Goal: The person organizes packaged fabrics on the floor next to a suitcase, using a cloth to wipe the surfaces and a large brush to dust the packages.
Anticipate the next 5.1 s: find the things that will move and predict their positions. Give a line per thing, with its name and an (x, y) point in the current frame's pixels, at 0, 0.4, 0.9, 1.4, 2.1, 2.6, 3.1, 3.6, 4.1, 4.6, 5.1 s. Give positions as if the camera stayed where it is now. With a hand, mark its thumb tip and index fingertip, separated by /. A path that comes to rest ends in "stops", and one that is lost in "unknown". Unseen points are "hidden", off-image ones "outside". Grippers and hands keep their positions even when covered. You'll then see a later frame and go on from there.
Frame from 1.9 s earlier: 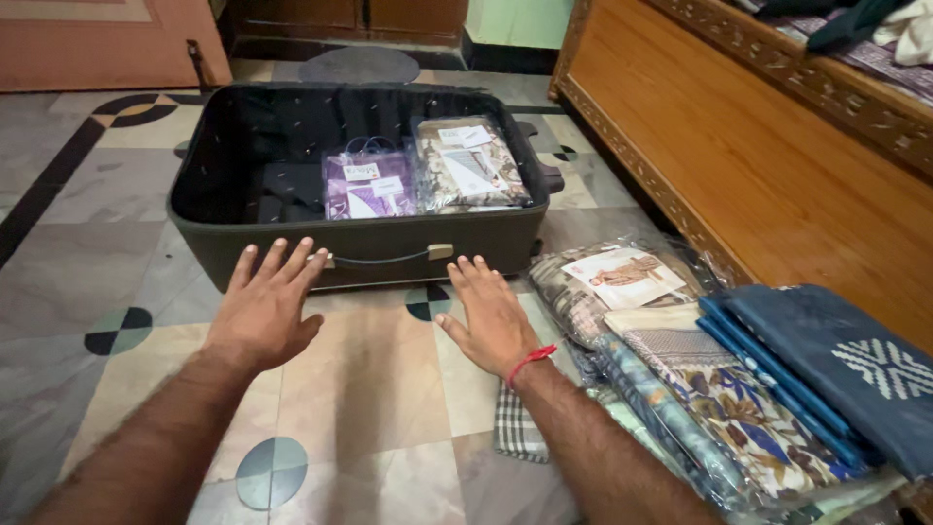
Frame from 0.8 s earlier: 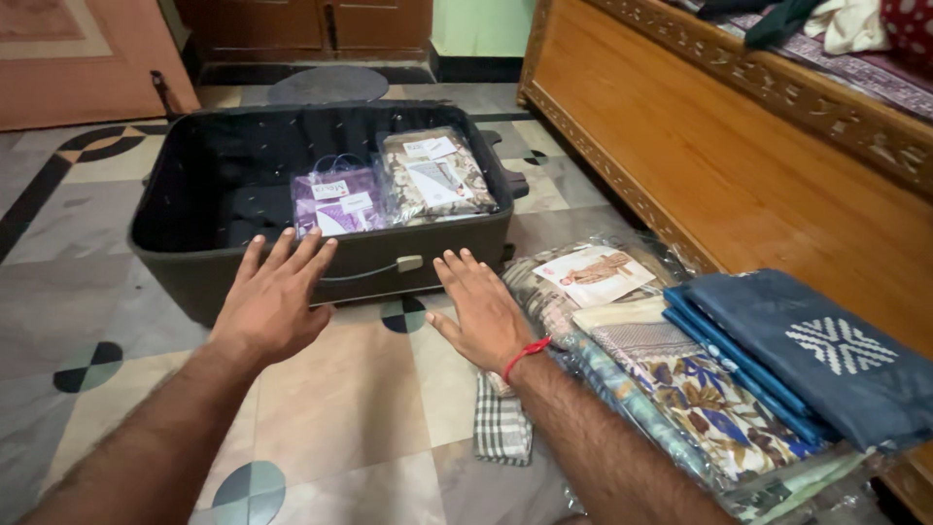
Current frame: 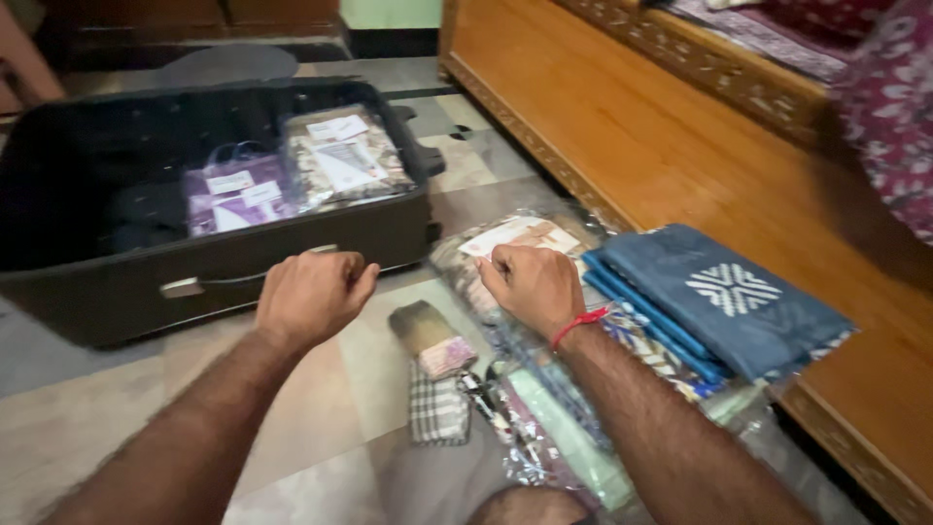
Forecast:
slate blue fabric with white motif: (722, 295) (722, 295) (732, 295) (723, 287) (706, 89) (535, 166) (515, 227) (478, 200) stops
teal folded fabric with white print: (649, 321) (649, 321) (649, 321) (649, 321) (649, 321) (649, 321) (649, 321) (649, 321) (698, 290) (589, 148) (531, 231)
left hand: (375, 271)/(355, 285) (528, 280)/(505, 285) (599, 313)/(567, 286) (623, 280)/(597, 268) (555, 206)/(559, 203) (558, 189)/(569, 184) (494, 270)/(501, 268) (518, 280)/(502, 274) (554, 272)/(523, 246) (512, 171)/(528, 181) (497, 270)/(490, 271)
right hand: (480, 262)/(500, 276) (619, 272)/(637, 281) (653, 330)/(660, 265) (746, 221)/(737, 207) outside (556, 128)/(538, 110) (500, 264)/(498, 240) (608, 310)/(609, 274) (670, 311)/(662, 291) (598, 162)/(589, 125) (559, 289)/(540, 284)

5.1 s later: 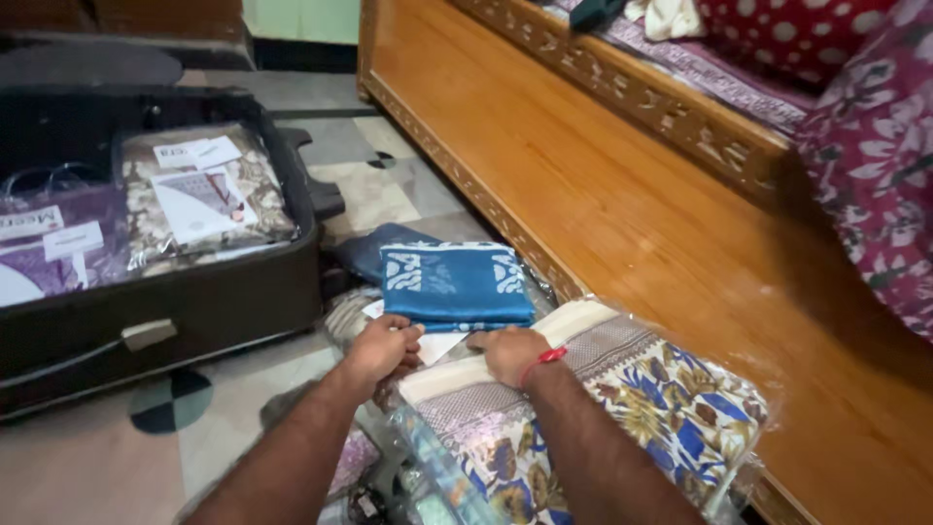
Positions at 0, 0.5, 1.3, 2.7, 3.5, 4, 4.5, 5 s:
packaged cream fabric with blue and brown flowers: (598, 416) (598, 416) (654, 501) (455, 296) (460, 295) (460, 295) (460, 295) hidden
packaged mint fabric with orange flowers: (437, 467) (437, 467) (437, 467) (437, 467) (576, 444) (598, 448) (537, 250) (449, 291)
left hand: (418, 329)/(412, 328) (453, 378)/(429, 372) (490, 361)/(484, 344) (465, 414)/(450, 389) (476, 400)/(450, 386) (419, 332)/(453, 362) (474, 452)/(468, 410) (476, 453)/(465, 413)
right hand: (490, 353)/(470, 344) (574, 415)/(567, 373) (684, 490)/(684, 481) (501, 343)/(500, 331) (665, 483)/(684, 469) (665, 466)/(643, 444) (572, 258)/(572, 234) (502, 327)/(502, 325)

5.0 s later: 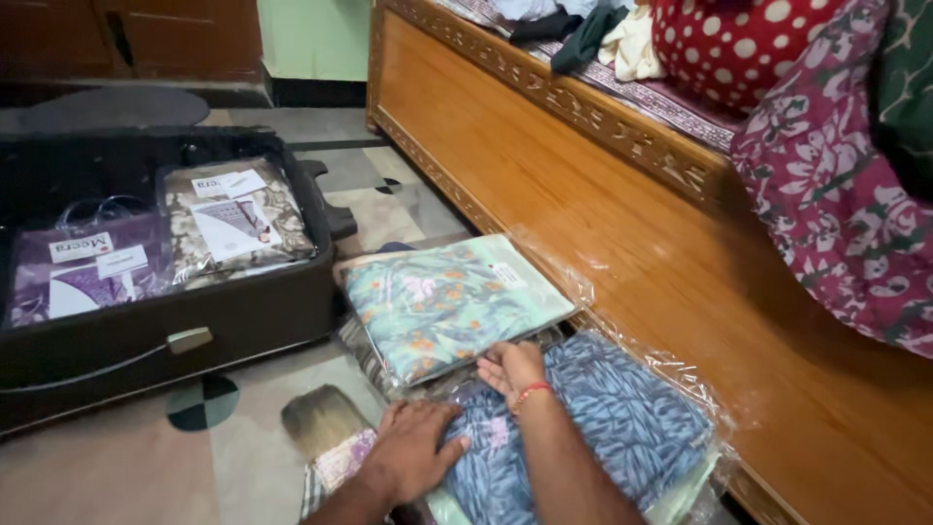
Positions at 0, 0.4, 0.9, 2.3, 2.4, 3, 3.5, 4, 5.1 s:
packaged mint fabric with orange flowers: (445, 302) (361, 318) (361, 318) (361, 318) (361, 318) (361, 318) (361, 318) hidden hidden
packaged blue leaf-print fabric: (590, 423) (590, 423) (590, 423) (458, 315) (459, 337) stops
packaged light green fabric: hidden hidden (609, 509) (609, 509) (609, 509) (577, 464) (594, 475) (528, 279) (467, 295)
left hand: (467, 441)/(458, 409) outside/(505, 437) outside (399, 420)/(437, 373) (400, 430)/(441, 374) outside/(490, 456) (464, 485)/(511, 468) (381, 272)/(432, 247) outside/(509, 460)
right hand: (493, 336)/(494, 335) (648, 494)/(663, 435) (626, 514)/(685, 486) (505, 368)/(503, 366) (517, 367)/(516, 364) (630, 489)/(648, 471) (638, 455)/(637, 426) (567, 293)/(581, 270) (627, 483)/(665, 465)

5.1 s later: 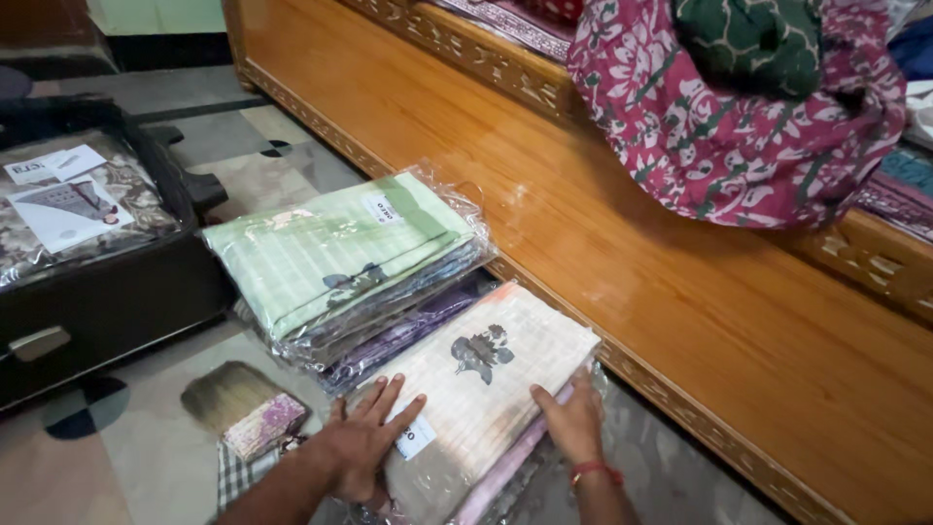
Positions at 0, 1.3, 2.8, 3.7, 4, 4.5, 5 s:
packaged beige fabric with dark flower: (474, 386) (403, 249) (327, 260) stops
packaged pink fabric with dark flower: (503, 470) (503, 470) (503, 470) (428, 395) (243, 377) outside outside
left hand: (381, 520)/(418, 397) (352, 358)/(345, 270) (394, 462)/(375, 393) (377, 352)/(393, 326) (176, 377)/(222, 302) outside outside
right hand: (536, 392)/(569, 369) (464, 202)/(466, 192) (541, 430)/(570, 403) (521, 380)/(551, 332) (413, 357)/(478, 280) outside/(189, 466) outside/(163, 497)

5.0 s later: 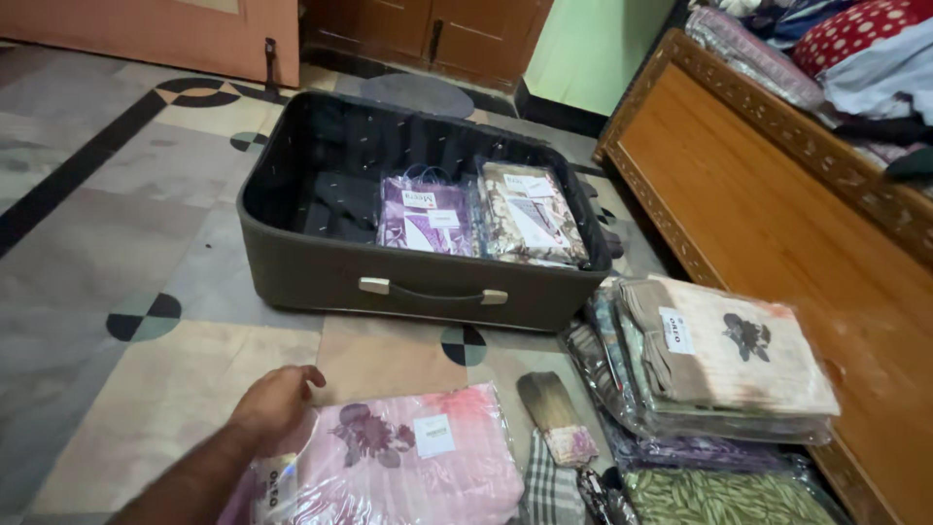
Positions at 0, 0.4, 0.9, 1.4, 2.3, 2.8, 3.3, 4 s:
packaged pink fabric with dark flower: (386, 459) (357, 468) stops
left hand: (295, 402)/(316, 382) (394, 517)/(382, 470) outside unknown
right hand: (448, 489)/(475, 432) (452, 493)/(484, 442) outside/(440, 468) (413, 460)/(427, 431) (435, 516)/(459, 461) (450, 516)/(467, 463) (485, 490)/(515, 451) (567, 477)/(600, 446)

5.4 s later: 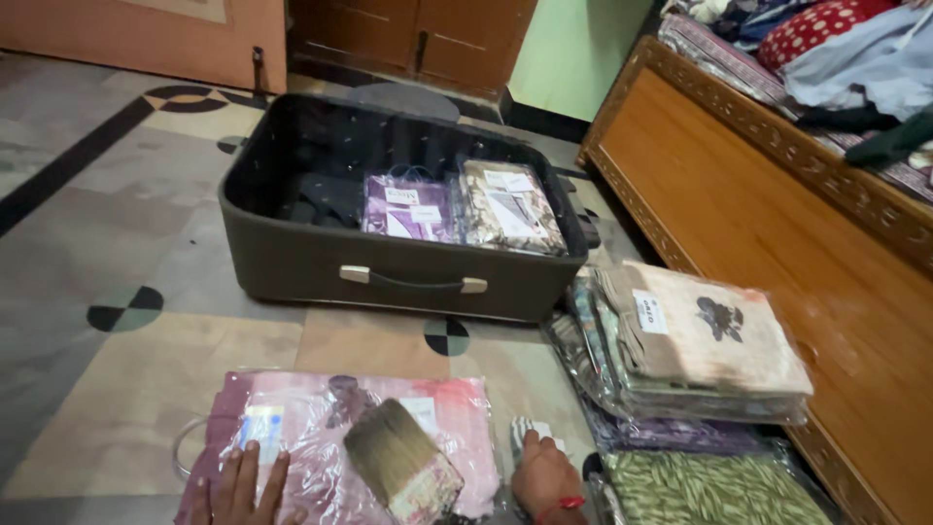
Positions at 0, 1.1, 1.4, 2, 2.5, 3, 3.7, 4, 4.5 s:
large paint brush: (413, 474) (413, 474) (413, 474) (413, 474) (413, 474) (413, 474) (415, 475) (412, 478) (397, 515)
checked cloth: (531, 437) (523, 446) (429, 303) (408, 292) (414, 309) (423, 306) stops
left hand: (300, 490)/(282, 449) (287, 480)/(287, 455) (285, 480)/(284, 457) (298, 497)/(285, 458) (311, 512)/(287, 459) (308, 514)/(288, 460) outside/(317, 460) outside/(322, 467) outside/(369, 471)
right hand: (527, 459)/(532, 440) (520, 440)/(526, 406) (445, 302)/(444, 276) (408, 322)/(420, 274) (416, 315)/(416, 282) (441, 331)/(452, 284) outside/(458, 462) outside/(462, 466) (415, 512)/(429, 472)

